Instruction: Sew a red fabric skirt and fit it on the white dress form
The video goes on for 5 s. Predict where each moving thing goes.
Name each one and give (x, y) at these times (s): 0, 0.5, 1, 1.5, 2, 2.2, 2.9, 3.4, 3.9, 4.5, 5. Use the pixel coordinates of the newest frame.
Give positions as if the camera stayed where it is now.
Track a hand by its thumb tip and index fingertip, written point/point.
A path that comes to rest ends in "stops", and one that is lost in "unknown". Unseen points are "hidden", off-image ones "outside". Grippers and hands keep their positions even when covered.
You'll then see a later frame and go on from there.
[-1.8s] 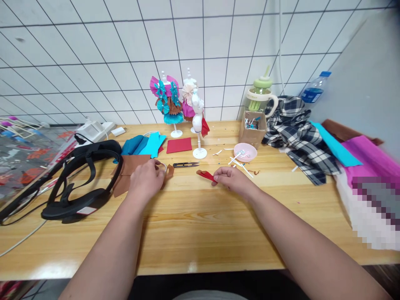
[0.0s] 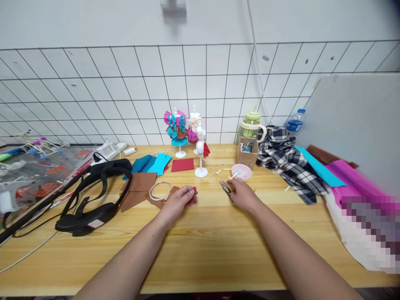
red pleated fabric piece: (194, 193) (200, 193) (198, 192) (194, 189) (200, 193) (202, 194) (200, 193) (202, 196) (201, 195) (201, 197) (187, 186)
black thread snips: (226, 189) (222, 184) (217, 196) (206, 193) (205, 198) (205, 199) (204, 200) (204, 200) (204, 199) (209, 195) (218, 184)
left hand: (196, 190)/(196, 194) (201, 194)/(202, 196) (200, 192)/(202, 194) (196, 189)/(197, 192) (201, 194)/(203, 195) (203, 195)/(204, 196) (201, 194)/(202, 195) (201, 195)/(203, 196) (201, 195)/(203, 196) (202, 193)/(205, 196) (184, 180)/(188, 182)
right hand: (230, 191)/(227, 183) (223, 185)/(222, 188) (214, 192)/(214, 197) (207, 191)/(206, 198) (205, 195)/(204, 201) (205, 195)/(205, 202) (205, 196)/(205, 204) (205, 197)/(206, 205) (205, 197)/(206, 205) (210, 191)/(209, 200) (220, 192)/(217, 178)

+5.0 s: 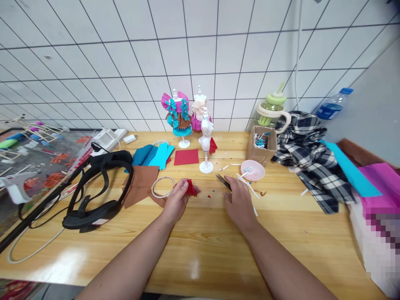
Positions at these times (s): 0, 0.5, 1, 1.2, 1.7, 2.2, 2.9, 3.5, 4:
red pleated fabric piece: (191, 188) (185, 185) (205, 200) (202, 199) (203, 201) (208, 201) (206, 207) (208, 201) (208, 204)
thin white tape roll: (163, 187) (163, 187) (163, 187) (163, 187) (163, 187) (163, 187) (163, 187) (169, 182) (157, 168)
left hand: (187, 182)/(192, 183) (185, 182)/(189, 182) (194, 204)/(207, 189) (188, 200)/(201, 188) (205, 209)/(208, 197) (204, 209)/(203, 205) (213, 221)/(213, 202) (178, 188)/(180, 184) (163, 177)/(163, 176)
right hand: (227, 194)/(224, 178) (220, 196)/(219, 178) (227, 207)/(214, 191) (213, 207)/(211, 192) (209, 203)/(208, 200) (214, 203)/(213, 198) (214, 204)/(212, 204) (217, 201)/(215, 199) (217, 200)/(214, 192)

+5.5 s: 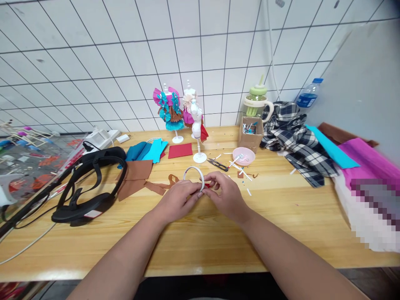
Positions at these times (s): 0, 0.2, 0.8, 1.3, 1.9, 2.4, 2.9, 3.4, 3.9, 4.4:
thin white tape roll: (194, 179) (192, 180) (193, 180) (195, 186) (171, 173) (173, 178) stops
left hand: (202, 194)/(207, 192) (201, 193)/(203, 195) (200, 191)/(203, 192) (197, 192)/(193, 200) (180, 174)/(178, 179) (203, 190)/(204, 194) (202, 188)/(206, 193) (202, 188)/(206, 192) (202, 190)/(204, 192) (200, 191)/(203, 190)
right hand: (205, 188)/(204, 181) (205, 188)/(203, 182) (206, 187)/(204, 187) (204, 189)/(203, 190) (210, 183)/(208, 185) (206, 188)/(205, 189) (210, 184)/(208, 178) (206, 188)/(203, 188) stops

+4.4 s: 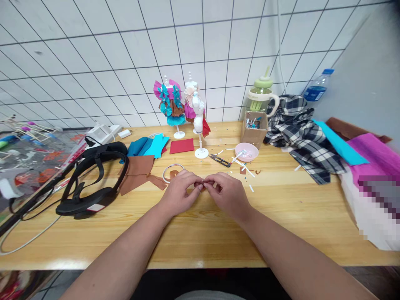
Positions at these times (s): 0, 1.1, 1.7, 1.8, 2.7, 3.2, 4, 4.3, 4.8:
left hand: (202, 186)/(205, 186) (201, 183)/(205, 185) (194, 183)/(201, 186) (196, 183)/(202, 185) (200, 186)/(205, 188) (202, 185)/(207, 188) stops
right hand: (207, 185)/(204, 184) (207, 184)/(204, 184) (204, 187)/(198, 183) (205, 186)/(199, 182) (208, 184)/(207, 185) (220, 171)/(226, 171) (210, 180)/(206, 179) (208, 181)/(206, 183) (210, 180)/(209, 182)

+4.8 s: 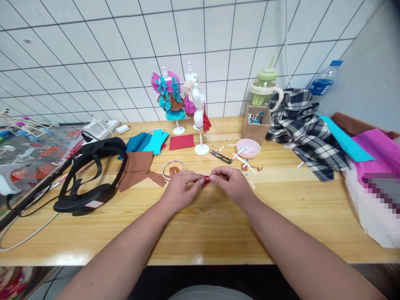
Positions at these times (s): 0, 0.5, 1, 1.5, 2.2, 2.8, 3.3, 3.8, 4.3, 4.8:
red pleated fabric piece: (206, 178) (206, 181) (202, 186) (201, 184) (200, 180) stops
left hand: (205, 182)/(208, 181) (203, 184)/(204, 178) (210, 190)/(208, 168) (203, 186)/(210, 172) (201, 181)/(203, 166) (204, 182)/(205, 168) (204, 183)/(207, 168) (205, 182)/(205, 166) (204, 183)/(204, 164) (206, 185)/(202, 160)
right hand: (210, 176)/(210, 179) (214, 184)/(213, 156) (213, 186)/(212, 156) (210, 187)/(210, 159) (209, 180)/(207, 181) (208, 183)/(207, 184) (210, 183)/(209, 184) (209, 182)/(214, 174) (208, 184)/(202, 180) (211, 181)/(210, 182)

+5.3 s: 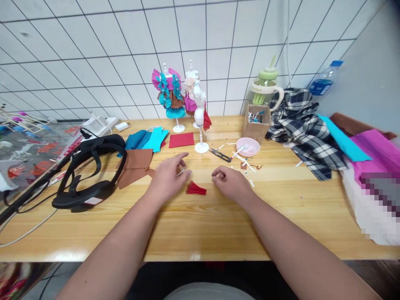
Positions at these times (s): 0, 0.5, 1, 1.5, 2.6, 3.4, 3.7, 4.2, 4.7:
thin white tape roll: (173, 166) (174, 165) (152, 149) (138, 148) (180, 151) (129, 144) (128, 137) (208, 167) (203, 164)
brown fabric strip: (174, 169) (174, 169) (167, 169) (165, 164) (170, 153) (163, 153) stops
left hand: (189, 171)/(188, 155) (172, 172)/(175, 155) (153, 156)/(149, 142) (154, 156)/(146, 149) (156, 156)/(154, 149) (125, 146)/(128, 145) (138, 147)/(135, 144) (204, 181)/(209, 179) (203, 180)/(208, 180)
right hand: (216, 179)/(214, 178) (215, 178)/(211, 176) (212, 180)/(208, 178) (212, 181)/(207, 179) (211, 181)/(206, 180) (210, 183)/(205, 181) (210, 181)/(205, 179) (208, 177)/(211, 162) (211, 177)/(212, 171)

